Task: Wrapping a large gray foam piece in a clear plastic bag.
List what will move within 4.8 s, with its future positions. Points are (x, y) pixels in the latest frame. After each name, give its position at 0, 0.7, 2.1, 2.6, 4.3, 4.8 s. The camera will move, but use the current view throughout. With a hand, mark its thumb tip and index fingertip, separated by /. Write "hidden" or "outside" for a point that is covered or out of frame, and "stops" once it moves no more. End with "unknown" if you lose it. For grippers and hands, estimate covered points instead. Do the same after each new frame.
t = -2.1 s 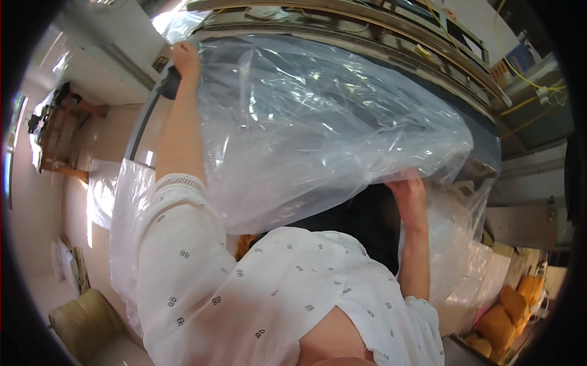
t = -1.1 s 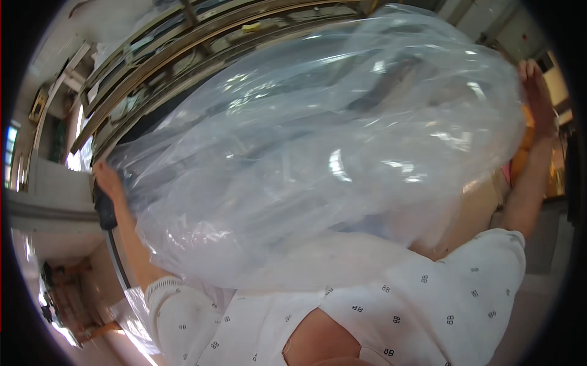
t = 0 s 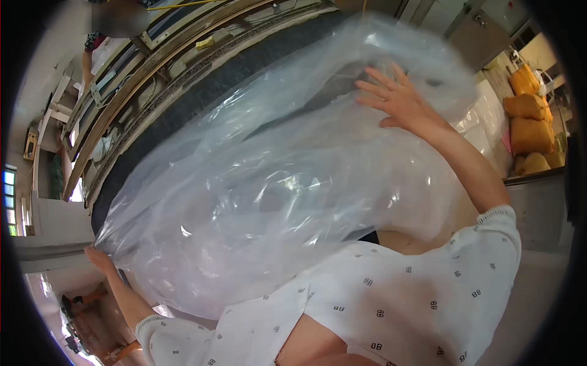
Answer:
large clear plastic bag: (289, 174) (271, 182) (237, 178) (233, 153) (261, 156) (269, 160)
left hand: (92, 248)/(91, 247) (103, 235)/(103, 235) (102, 211)/(102, 212) (98, 198)/(99, 199) (123, 151)/(121, 145) (225, 101)/(229, 103)
right hand: (385, 117)/(368, 102) (365, 122)/(366, 114) outside (317, 5)/(319, 5) (342, 34)/(347, 45) (349, 50)/(342, 42)

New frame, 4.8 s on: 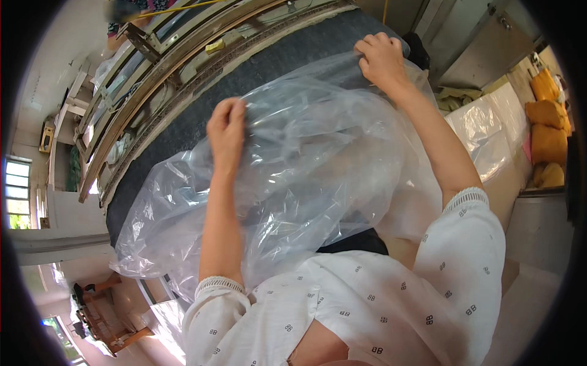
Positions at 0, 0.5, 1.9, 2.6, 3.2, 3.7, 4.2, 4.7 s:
large clear plastic bag: (284, 169) (248, 216) (266, 171) (241, 214) (249, 202) (274, 178) (284, 189) (265, 177)
left hand: (239, 105)/(242, 108) (84, 325)/(84, 323) (108, 232)/(108, 233) (105, 208)/(108, 212) (106, 202)/(108, 205) (118, 194)/(119, 193) (116, 200)/(116, 199) (112, 239)/(112, 240)
right hand: (369, 56)/(362, 47) (376, 110)/(369, 104) (374, 17)/(377, 17) (302, 204)/(296, 185) (336, 168)/(333, 159) (416, 156)/(419, 143) unknown

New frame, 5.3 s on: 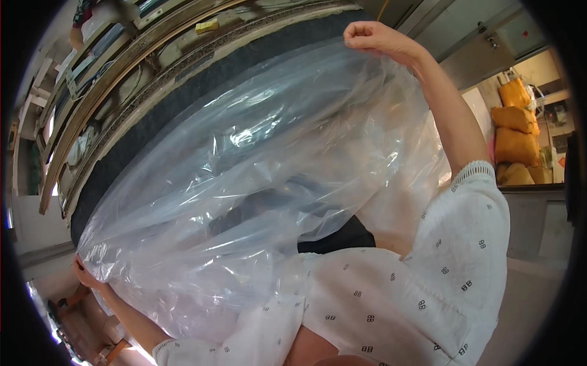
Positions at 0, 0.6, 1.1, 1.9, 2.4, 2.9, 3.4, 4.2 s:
large clear plastic bag: (257, 183) (253, 196) (222, 189) (218, 161) (212, 163) (228, 189) (238, 191) (189, 234)
left hand: (78, 258)/(76, 257) (92, 313)/(89, 308) (71, 239)/(72, 238) (63, 216)/(65, 218) (62, 225)/(65, 223) (71, 301)/(70, 303) (240, 54)/(229, 54) (230, 86)/(228, 76)
right hand: (348, 47)/(352, 50) (321, 46)/(322, 43) (335, 6)/(334, 6) (324, 4)/(338, 2) outside/(335, 0) (347, 76)/(344, 76) (352, 39)/(346, 20) (270, 61)/(262, 50)

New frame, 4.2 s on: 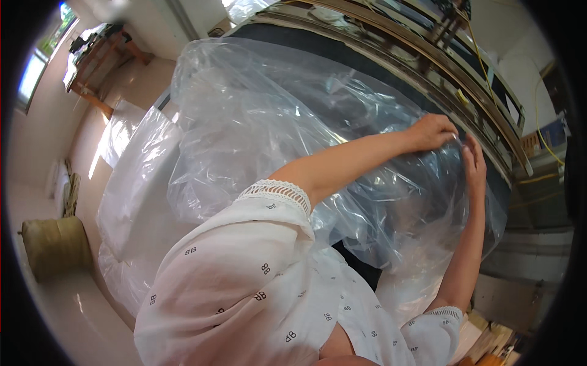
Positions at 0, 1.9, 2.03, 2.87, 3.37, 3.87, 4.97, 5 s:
large clear plastic bag: (307, 146) (379, 152) (382, 152) (383, 161) (402, 181) (382, 179) (328, 148) (325, 147)
left hand: (452, 138)/(455, 133) (251, 15)/(242, 18) (241, 12)/(238, 16) (181, 18)/(178, 19) (465, 137)/(464, 129) (254, 62)/(248, 66) (244, 35)/(238, 39) (243, 35)/(237, 39)
right hand: (466, 154)/(469, 145) (498, 159)/(502, 166) (499, 159)/(504, 169) (496, 198)/(492, 202) (484, 199)/(482, 201) (473, 189)/(475, 182) (491, 217)/(493, 214) (485, 209)/(486, 205)

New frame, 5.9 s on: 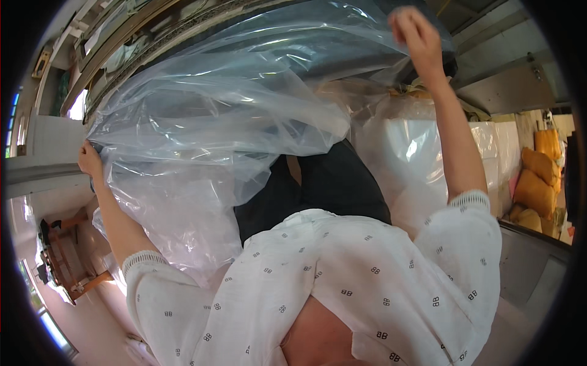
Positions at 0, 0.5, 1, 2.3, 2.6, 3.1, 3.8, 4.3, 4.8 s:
large clear plastic bag: (225, 124) (232, 122) (262, 141) (308, 110) (328, 139) (288, 120) (283, 120) (288, 124) (286, 125)
left hand: (87, 140)/(88, 145) (91, 131)/(91, 136) (100, 129)/(98, 128) (98, 121)/(99, 123) (104, 120)/(106, 120) (89, 172)/(91, 175) (87, 175)/(83, 177) stops
right hand: (398, 26)/(392, 34) (373, 126)/(376, 121) (385, 149)/(378, 135) (445, 150)/(442, 107) (558, 160)/(546, 147) (408, 54)/(409, 33) (408, 43)/(409, 39) (409, 71)/(408, 52) (413, 53)/(421, 49)

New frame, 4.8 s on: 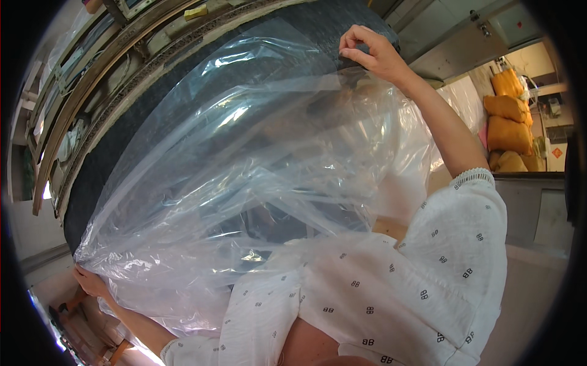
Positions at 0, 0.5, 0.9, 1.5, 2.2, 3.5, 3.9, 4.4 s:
large clear plastic bag: (238, 178) (239, 179) (238, 181) (221, 185) (191, 189) (199, 142) (194, 155) (183, 219)
left hand: (77, 265)/(75, 266) (76, 264)/(75, 266) (76, 265)/(76, 266) (79, 304)/(77, 301) (70, 295)/(66, 287) (55, 212)/(57, 211) (54, 219)/(56, 220) (140, 281)/(148, 283)
right hand: (347, 61)/(355, 54) (352, 77)/(361, 74) (351, 74)/(353, 78) (279, 25)/(290, 21) outside outside outside (358, 153)/(336, 94)

